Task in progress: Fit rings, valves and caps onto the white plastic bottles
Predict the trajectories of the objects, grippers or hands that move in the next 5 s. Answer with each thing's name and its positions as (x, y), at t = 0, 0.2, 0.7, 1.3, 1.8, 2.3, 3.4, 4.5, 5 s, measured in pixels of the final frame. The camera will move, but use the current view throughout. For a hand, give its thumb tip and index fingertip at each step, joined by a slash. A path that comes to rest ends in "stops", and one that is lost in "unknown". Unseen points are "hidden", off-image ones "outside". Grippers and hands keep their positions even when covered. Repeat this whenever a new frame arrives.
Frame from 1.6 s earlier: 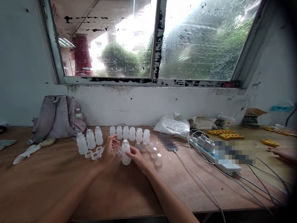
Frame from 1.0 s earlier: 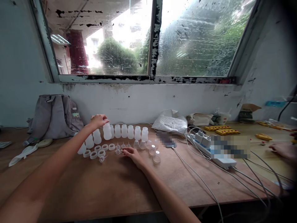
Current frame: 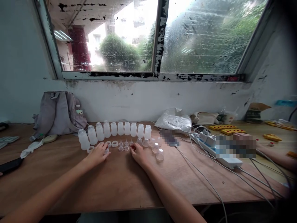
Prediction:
white plastic bottle: (114, 129) (114, 129) (114, 129) (114, 129) (114, 129) (114, 129) (114, 129) (114, 129) (118, 142)
white plastic screw ring: (105, 150) (105, 150) (105, 150) (105, 149) (114, 146) (123, 155) (126, 152) (133, 148) (133, 144)
clear silicone nipple valve: (105, 154) (107, 154) (126, 154) (125, 155) (124, 157) (124, 157) (126, 150) (133, 147) (133, 143)
left hand: (110, 150)/(108, 148) (110, 154)/(109, 153) (129, 154)/(129, 153) (111, 148)/(107, 151) (116, 146)/(116, 147) (127, 159)/(126, 152) (123, 152)/(126, 150) (115, 127)/(115, 124) (119, 138)/(119, 135)
right hand: (131, 147)/(131, 149) (132, 148)/(130, 149) (132, 151)/(128, 152) (127, 156)/(127, 154) (130, 151)/(127, 152) (132, 151)/(129, 151) (130, 151)/(129, 150) (136, 150)/(130, 146) (136, 146)/(134, 137)

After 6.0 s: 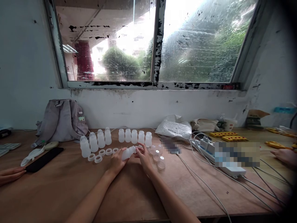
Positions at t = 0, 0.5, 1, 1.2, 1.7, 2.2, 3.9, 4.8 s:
white plastic bottle: (128, 154) (128, 155) (127, 155) (127, 156) (127, 161) (127, 161) (126, 155) (128, 156)
clear plastic bottle cap: hidden hidden hidden hidden hidden hidden (147, 145) (136, 150)
left hand: (128, 158)/(127, 149) (128, 158)/(127, 149) (128, 159)/(128, 151) (127, 159)/(128, 151) (131, 158)/(132, 154) (130, 155)/(132, 156) (128, 159)/(126, 148) (129, 162)/(128, 151)
right hand: (137, 148)/(139, 143) (136, 148)/(135, 149) (137, 147)/(139, 155) (137, 147)/(140, 156) (135, 149)/(131, 150) (135, 149)/(130, 152) (145, 143)/(145, 141) (138, 147)/(137, 147)

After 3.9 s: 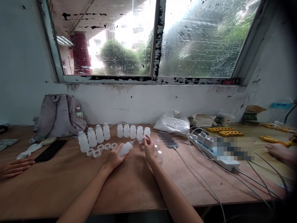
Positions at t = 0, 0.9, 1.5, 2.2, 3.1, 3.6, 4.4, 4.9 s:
white plastic bottle: (124, 149) (126, 151) (126, 152) (126, 148) (129, 150) (113, 129) stops
clear plastic bottle cap: (145, 140) (135, 144) (134, 147) (132, 142) (129, 139) hidden hidden (113, 124)
left hand: (127, 153)/(125, 143) (128, 156)/(127, 146) (128, 158)/(127, 148) (130, 154)/(126, 145) (130, 140)/(130, 136) (115, 121)/(114, 119) (115, 123)/(114, 121) (117, 143)/(116, 143)
right hand: (144, 138)/(143, 136) (137, 142)/(135, 142) (135, 144)/(134, 145) (132, 142)/(132, 138) (129, 149)/(129, 142) (129, 148)/(130, 143) (131, 147)/(131, 145) (130, 151)/(127, 149)

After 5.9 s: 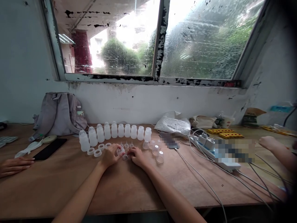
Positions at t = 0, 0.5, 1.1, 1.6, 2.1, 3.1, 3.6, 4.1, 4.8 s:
white plastic bottle: (121, 130) (121, 130) (121, 130) (121, 130) (121, 130) (121, 130) (121, 133) (128, 147) (129, 148)
white plastic screw ring: (119, 151) (124, 156) (125, 156) (127, 152) (130, 151) (133, 149) (136, 146) (137, 143) (134, 145)
clear silicone nipple valve: (125, 157) (125, 156) (125, 156) (127, 150) (130, 150) (132, 148) (135, 146) stops
left hand: (123, 152)/(121, 150) (128, 161)/(128, 152) (127, 156)/(128, 155) (126, 147)/(127, 148) (127, 158)/(130, 151) (120, 130)/(121, 125) (123, 132)/(123, 130) (131, 149)/(128, 139) (130, 152)/(130, 141)
right hand: (133, 155)/(127, 155) (133, 154)/(128, 154) (133, 154)/(128, 154) (131, 153)/(129, 152) (134, 151)/(134, 150) (136, 152)/(131, 147) (136, 147)/(134, 144) (141, 142)/(139, 138) (138, 143)/(140, 136)

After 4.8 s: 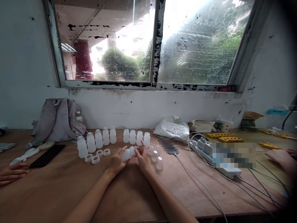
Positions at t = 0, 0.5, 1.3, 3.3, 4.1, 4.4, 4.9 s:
right hand: (136, 148)/(139, 142) (136, 147)/(137, 152) unknown

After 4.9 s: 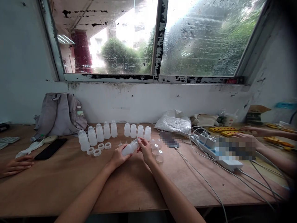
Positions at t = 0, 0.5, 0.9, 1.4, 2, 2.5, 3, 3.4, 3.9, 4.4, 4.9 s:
white plastic bottle: (129, 149) (128, 154) (128, 156) (129, 157) (129, 156) (129, 155) (128, 145) (126, 146) (126, 148) (120, 129) (120, 129)
white plastic screw ring: (134, 145) (134, 153) (135, 155) (136, 156) (136, 155) (136, 154) (131, 140) (126, 141) (126, 142) hidden hidden
clear silicone nipple valve: (137, 142) (139, 152) (139, 154) hidden hidden hidden (133, 137) (126, 138) hidden hidden hidden
clear plastic bottle cap: (137, 142) (139, 152) (139, 154) (139, 155) (139, 155) (139, 153) (133, 137) (126, 138) (126, 139) (120, 121) (120, 122)
left hand: (131, 155)/(130, 146) (129, 160)/(131, 149) (130, 162)/(133, 151) (131, 164)/(133, 151) (132, 163)/(134, 150) (131, 162)/(133, 150) (131, 151)/(129, 145) (132, 153)/(126, 145) (128, 141)/(127, 135) (123, 122)/(121, 119) (122, 122)/(120, 121)
right hand: (139, 140)/(138, 139) (141, 138)/(134, 147) (141, 138)/(133, 150) (136, 143)/(136, 150) (134, 145)/(135, 150) (138, 141)/(137, 147) (142, 139)/(139, 143) (138, 140)/(137, 145) (137, 141)/(135, 147) stops

